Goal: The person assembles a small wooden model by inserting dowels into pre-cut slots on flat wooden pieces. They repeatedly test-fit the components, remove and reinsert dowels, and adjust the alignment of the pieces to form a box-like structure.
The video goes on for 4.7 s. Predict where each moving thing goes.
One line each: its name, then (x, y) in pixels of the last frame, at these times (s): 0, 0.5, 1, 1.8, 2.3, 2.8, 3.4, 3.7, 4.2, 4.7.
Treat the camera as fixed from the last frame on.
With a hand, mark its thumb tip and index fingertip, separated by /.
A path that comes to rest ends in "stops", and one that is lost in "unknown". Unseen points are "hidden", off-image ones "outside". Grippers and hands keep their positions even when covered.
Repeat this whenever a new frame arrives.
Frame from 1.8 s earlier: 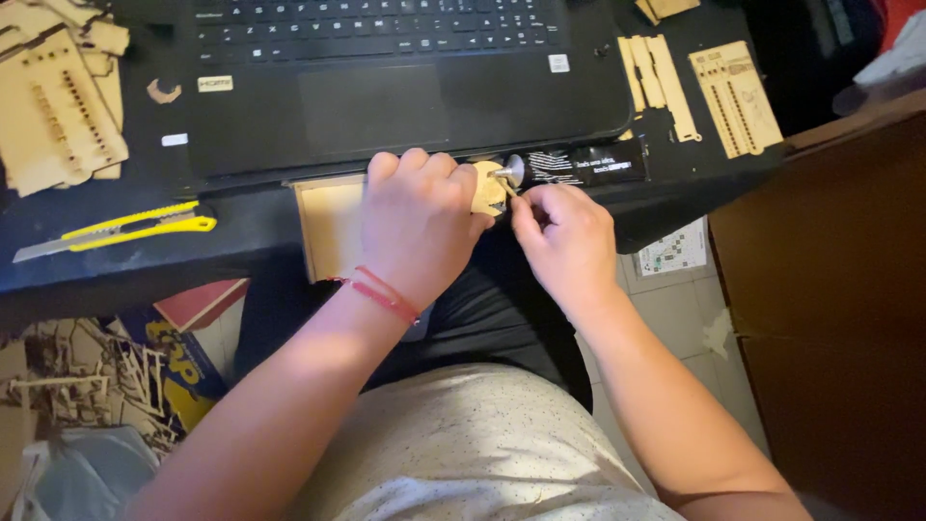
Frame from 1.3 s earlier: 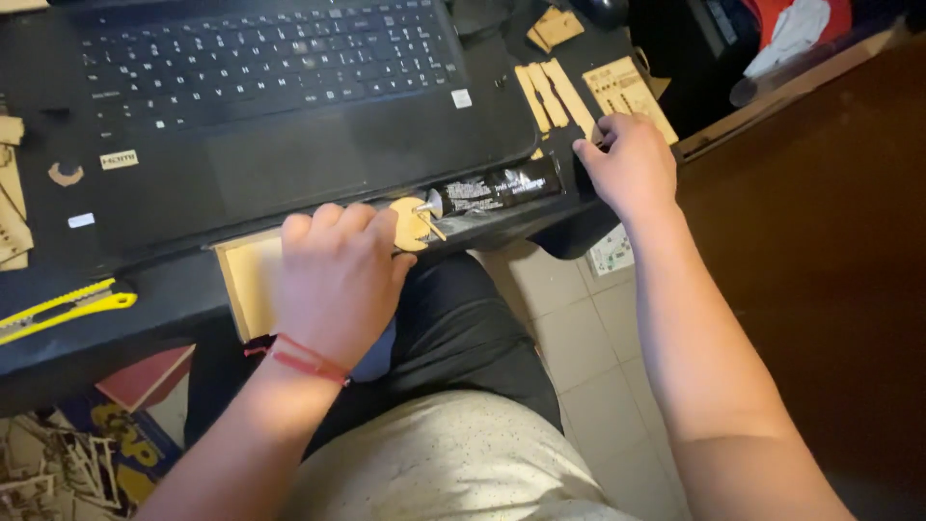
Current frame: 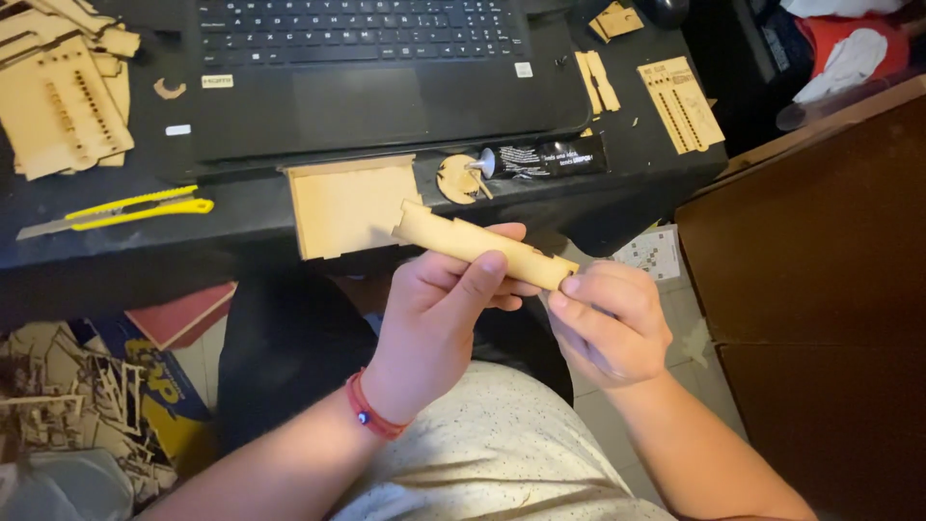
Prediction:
notched wooden strip with ring and slot: (485, 247) (482, 245) (504, 246) (504, 320) (415, 260) (466, 216) (466, 213) (465, 214) (463, 224) (474, 267)
small wooden glue applicator stick: (480, 184) (480, 184) (480, 184) (480, 184) (480, 184) (496, 170) (495, 168) (495, 170) (568, 81) (602, 258)
left hand: (500, 259)/(528, 250) (492, 255)/(501, 278) (502, 267)/(492, 295) (479, 325)/(502, 296) (427, 255)/(442, 253) (468, 213)/(479, 208) (468, 208)/(480, 206) (466, 210)/(475, 205) (462, 215)/(475, 211) (467, 263)/(445, 315)
right hand: (552, 285)/(559, 299) (574, 273)/(581, 271) (520, 317)/(512, 304) (520, 291)/(513, 233) (513, 206)/(521, 184) (501, 179)/(502, 174) (500, 175)/(499, 178) (504, 173)/(496, 181) (563, 95)/(560, 112) (595, 205)/(595, 227)

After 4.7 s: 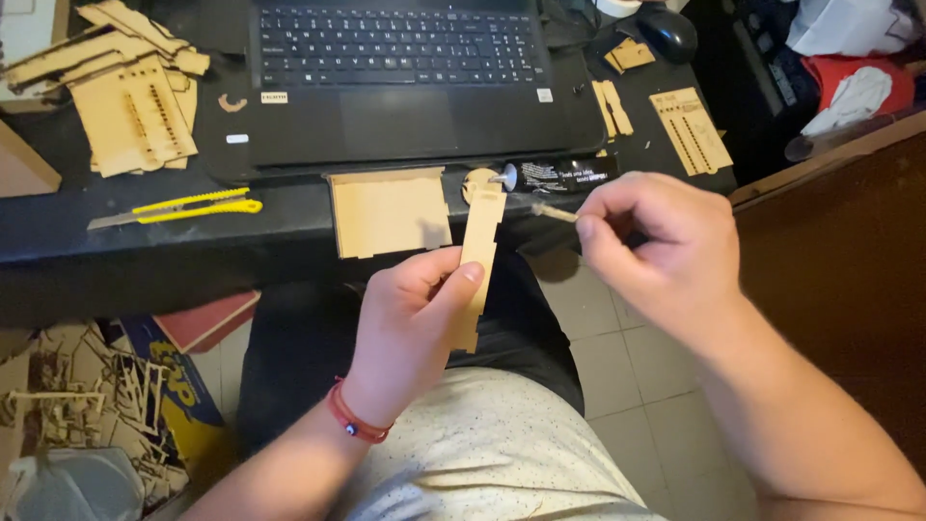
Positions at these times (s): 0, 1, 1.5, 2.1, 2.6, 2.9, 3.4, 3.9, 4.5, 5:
notched wooden strip with ring and slot: (476, 266) (476, 269) (481, 269) (481, 263) (480, 258) (482, 267) (486, 281) (487, 286) (493, 293) (496, 295)
small wooden glue applicator stick: (558, 214) (515, 273) (518, 287) (511, 312) (507, 317) (547, 259) (528, 224) (534, 214) (553, 220) (549, 247)
left hand: (471, 267)/(448, 314) (467, 268)/(431, 317) (470, 271)/(434, 322) (471, 262)/(446, 311) (471, 259)/(449, 306) (472, 266)/(442, 314) (477, 277)/(484, 313) (479, 281)/(487, 317) (483, 285)/(483, 337) (486, 288)/(481, 338)
right hand: (589, 216)/(589, 235) (551, 262)/(552, 276) (554, 272)/(556, 289) (543, 294)/(542, 306) (537, 303)/(543, 309) (576, 246)/(578, 265) (561, 219)/(563, 231) (571, 209)/(575, 222) (590, 206)/(590, 219) (576, 246)/(580, 255)

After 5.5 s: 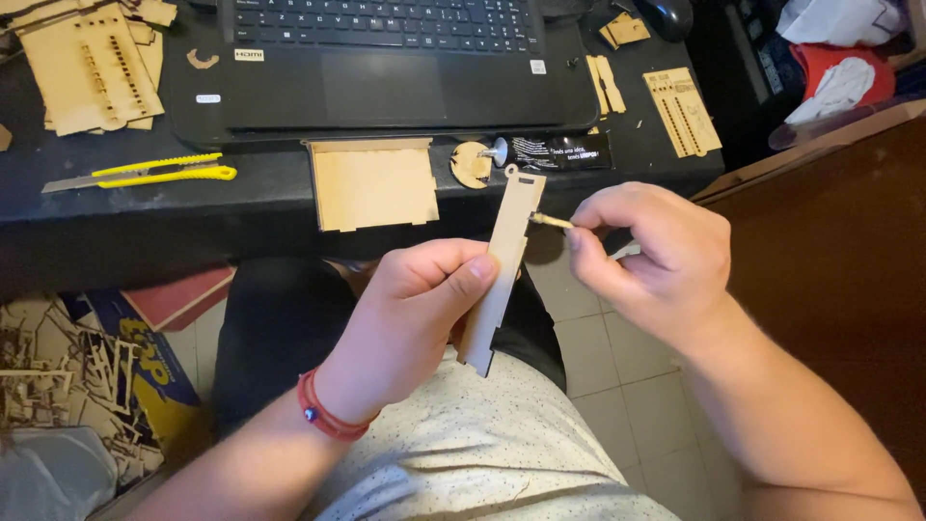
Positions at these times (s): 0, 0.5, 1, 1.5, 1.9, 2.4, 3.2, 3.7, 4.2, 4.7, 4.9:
notched wooden strip with ring and slot: (501, 272) (507, 284) (508, 270) (512, 286) (510, 289) (507, 289) (506, 293) (505, 293) (507, 297) (506, 290) (505, 280)
small wooden glue applicator stick: (556, 221) (556, 231) (627, 239) (609, 242) (613, 224) (576, 216) (561, 240) (563, 241) (560, 237) (571, 252) (575, 263)
left hand: (493, 260)/(506, 298) (497, 271)/(525, 291) (500, 271)/(507, 295) (506, 282)/(508, 312) (502, 281)/(498, 319) (502, 284)/(508, 303) (499, 288)/(512, 295) (500, 288)/(513, 294) (502, 292)/(515, 294) (500, 286)/(512, 293) (499, 280)/(509, 304)
right hand: (576, 223)/(581, 237) (577, 232)/(580, 245) (640, 242)/(637, 271) (636, 231)/(610, 263) (620, 230)/(627, 226) (598, 216)/(596, 230) (577, 242)/(579, 248) (585, 235)/(587, 244) (577, 234)/(587, 244) (590, 253)/(598, 263) (583, 268)/(591, 270)

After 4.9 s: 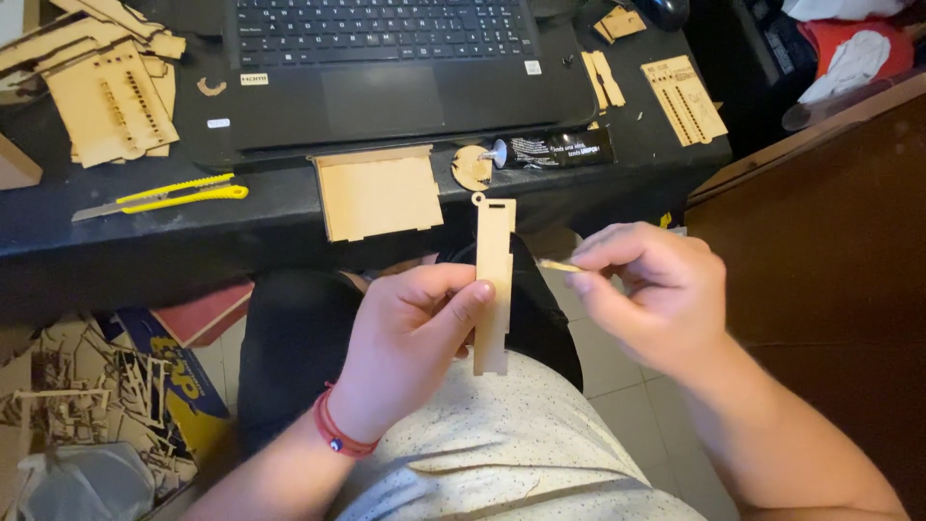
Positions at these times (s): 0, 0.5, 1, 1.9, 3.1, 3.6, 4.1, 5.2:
notched wooden strip with ring and slot: (493, 287) (491, 281) (494, 280) (497, 265) (486, 259) stops
small wooden glue applicator stick: (563, 266) (533, 255) (534, 251) (530, 307) (523, 335) (521, 347) stops
left hand: (487, 287)/(500, 310) (485, 283)/(489, 310) (487, 276)/(483, 328) (488, 265)/(446, 312) (477, 257)/(435, 306) (475, 256)/(432, 306) (474, 258)/(430, 302) (470, 262)/(444, 308)
right hand: (571, 271)/(579, 272) (559, 251)/(552, 262) (555, 246)/(555, 254) (544, 301)/(550, 309) (537, 329)/(544, 336) (535, 341)/(544, 345) (526, 351)/(543, 356) (521, 357)/(522, 367)

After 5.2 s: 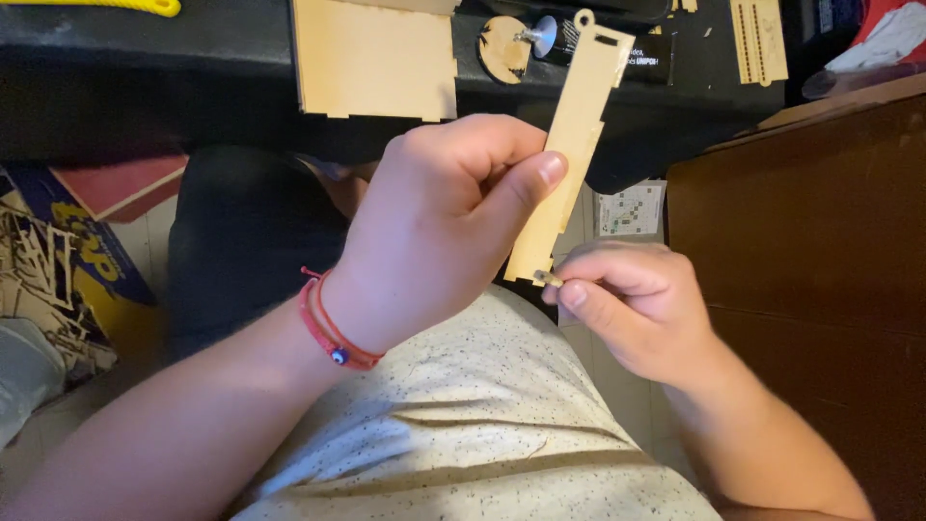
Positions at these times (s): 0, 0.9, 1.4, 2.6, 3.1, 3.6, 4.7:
notched wooden strip with ring and slot: (567, 156) (576, 175) (580, 179) (588, 186) (612, 192) (645, 213) (674, 254)
small wooden glue applicator stick: (554, 281) (560, 302) (572, 290) (566, 299) (567, 324) (561, 311) (569, 318)
left hand: (550, 156)/(502, 213) (563, 172)/(520, 226) (563, 182)/(526, 231) (571, 191)/(539, 239) (583, 192)/(528, 244) (604, 224)/(551, 264) (606, 258)/(596, 275)
right hand: (563, 289)/(554, 299) (569, 305)/(591, 318) (571, 288)/(597, 304) (577, 299)/(605, 321) (575, 317)/(604, 350) (572, 307)/(600, 337) (577, 309)/(598, 331)

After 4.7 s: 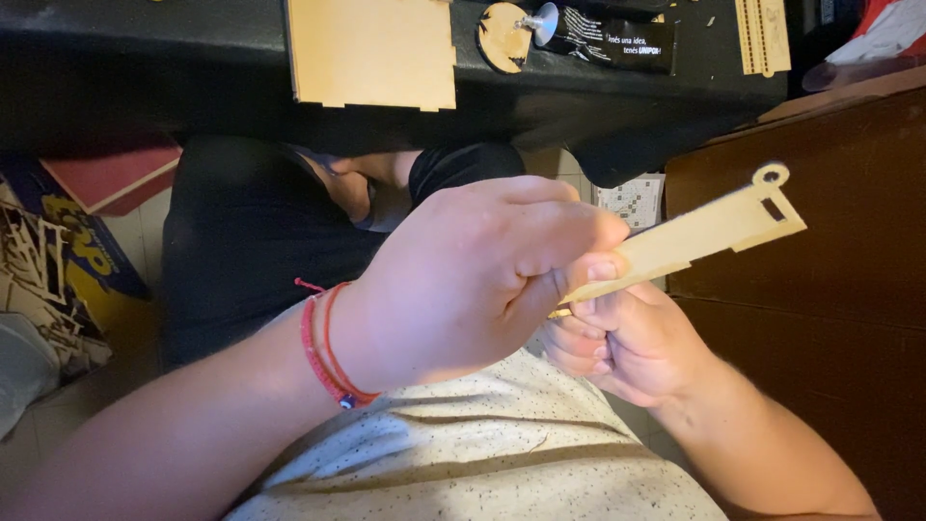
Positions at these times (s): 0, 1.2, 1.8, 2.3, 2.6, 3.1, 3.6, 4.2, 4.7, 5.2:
notched wooden strip with ring and slot: (670, 249) (651, 214) (591, 177) (603, 170) (595, 165) (581, 198) (596, 215) (579, 220) (587, 231) (594, 234)
small wooden glue applicator stick: (563, 313) (563, 306) (569, 305) (559, 308) (556, 309) (560, 316) (564, 312) (572, 296) (557, 330) (574, 326)
left hand: (600, 253)/(590, 270) (595, 237)/(568, 255) (574, 182)/(531, 235) (583, 181)/(538, 233) (577, 173)/(526, 229) (565, 187)/(541, 238) (577, 213)/(563, 262) (566, 208)/(545, 269) (573, 216)/(529, 278) (574, 229)/(571, 273)
right hand: (571, 304)/(592, 326) (577, 303)/(605, 343) (585, 306)/(610, 351) (571, 309)/(606, 348) (569, 310)/(598, 355) (581, 320)/(595, 353) (585, 306)/(596, 362) (572, 301)/(584, 303) (565, 347)/(570, 344) (586, 325)/(622, 360)

